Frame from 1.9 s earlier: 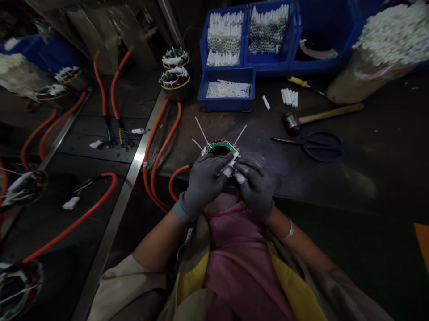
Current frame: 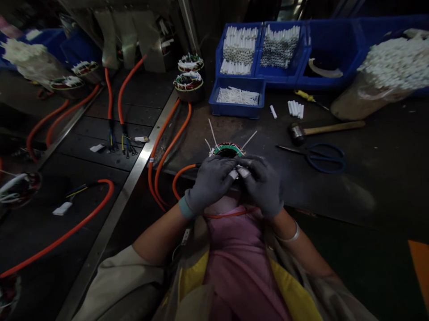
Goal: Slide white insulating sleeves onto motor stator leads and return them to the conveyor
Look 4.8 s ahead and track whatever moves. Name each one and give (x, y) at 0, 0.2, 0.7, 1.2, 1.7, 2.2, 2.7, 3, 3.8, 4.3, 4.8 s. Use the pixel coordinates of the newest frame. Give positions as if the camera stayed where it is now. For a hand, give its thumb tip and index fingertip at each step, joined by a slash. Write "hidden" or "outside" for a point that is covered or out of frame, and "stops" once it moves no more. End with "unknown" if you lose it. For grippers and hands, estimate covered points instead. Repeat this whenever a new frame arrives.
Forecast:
white cable tie: hidden hidden hidden hidden hidden hidden hidden hidden hidden (258, 177) (242, 190)
left hand: (235, 172)/(239, 167) (235, 172)/(239, 166) (238, 173)/(237, 171) (237, 175)/(235, 174) (223, 180)/(231, 165) (224, 178)/(230, 167) (236, 173)/(225, 174) (234, 171)/(226, 173) (233, 168)/(230, 166) (236, 169)/(238, 166) (225, 165)/(231, 165)
right hand: (242, 168)/(236, 162) (240, 167)/(235, 168) (241, 155)/(237, 155) (232, 156)/(229, 158) (240, 180)/(237, 178) (239, 177)/(237, 171) (234, 172)/(240, 170) (238, 170)/(238, 169) (392, 80)/(397, 69) (278, 191)/(273, 188) (267, 214)/(254, 207)

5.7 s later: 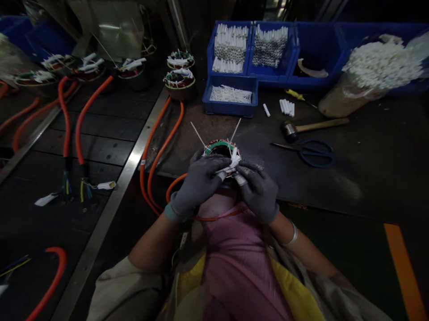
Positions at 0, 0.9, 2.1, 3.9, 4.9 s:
yellow-handled pick tool: (296, 95) (296, 95) (297, 154) (298, 144) (302, 121)
white cable tie: (228, 172) hidden (222, 157) (227, 152) (224, 141)
left hand: (223, 172)/(232, 164) (231, 175)/(227, 172) (237, 179)/(228, 167) (242, 163)/(231, 164) (231, 168)/(223, 166)
right hand: (239, 175)/(232, 168) (219, 154)/(218, 157) (292, 135)/(287, 143) (280, 136)/(279, 147) (423, 76)/(428, 78)

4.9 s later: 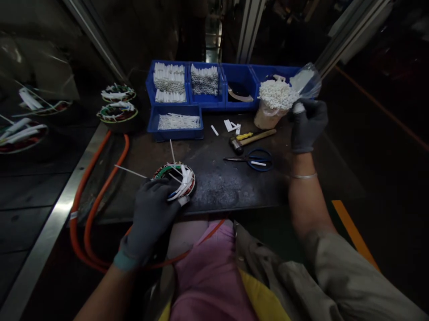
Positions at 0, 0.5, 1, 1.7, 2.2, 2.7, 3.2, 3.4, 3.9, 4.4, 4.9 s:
motor stator with orange cable: (176, 183) (175, 184) (176, 184) (175, 183) (170, 186) (171, 186) (167, 186) (173, 186) (169, 185) (174, 191) (171, 191)
white cable tie: hidden (190, 218) (184, 220) (182, 210) (174, 199) hidden hidden hidden hidden (164, 189) (160, 191)
short white insulating sleeve: (258, 163) (258, 163) (258, 163) (258, 163) (258, 163) (258, 163) (258, 163) (258, 163) (258, 163) (258, 163) (250, 144)
left hand: (186, 195)/(179, 195) (181, 205)/(182, 184) (179, 204)/(181, 183) (178, 203)/(177, 175) (175, 202)/(184, 190) (177, 201)/(184, 191) (177, 199)/(183, 193) (178, 202)/(183, 191) (177, 196)/(181, 198) (176, 208)/(181, 200) (180, 207)/(184, 196)
right hand: (296, 103)/(299, 104) (210, 248)/(218, 251) (201, 237)/(207, 241) (192, 216)/(197, 217) (176, 204)/(183, 199) (179, 196)/(180, 197) (177, 205)/(178, 211) (179, 205)/(177, 204) (167, 186)/(171, 188) (259, 159)/(255, 155) (256, 149)/(254, 143)

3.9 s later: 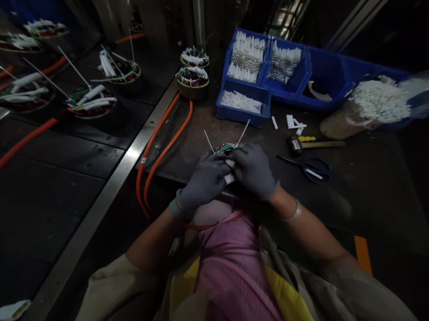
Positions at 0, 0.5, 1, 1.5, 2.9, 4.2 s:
motor stator with orange cable: (229, 161) (237, 169) (236, 168) (236, 170) (237, 171) (233, 171)
blue-handled scissors: (308, 168) (308, 168) (308, 168) (294, 177) (273, 197) (271, 174)
short white insulating sleeve: (313, 173) (313, 173) (321, 149) (306, 110) stops
left hand: (236, 175)/(235, 177) (237, 186)/(238, 180) (243, 186)/(242, 177) (242, 186)/(243, 180) (235, 172)/(235, 168) (253, 151)/(258, 148)
right hand: (229, 162)/(230, 164) (323, 169)/(317, 163) (324, 157)/(323, 149) (295, 181)/(295, 179) (267, 202)/(273, 199) (265, 180)/(271, 175)

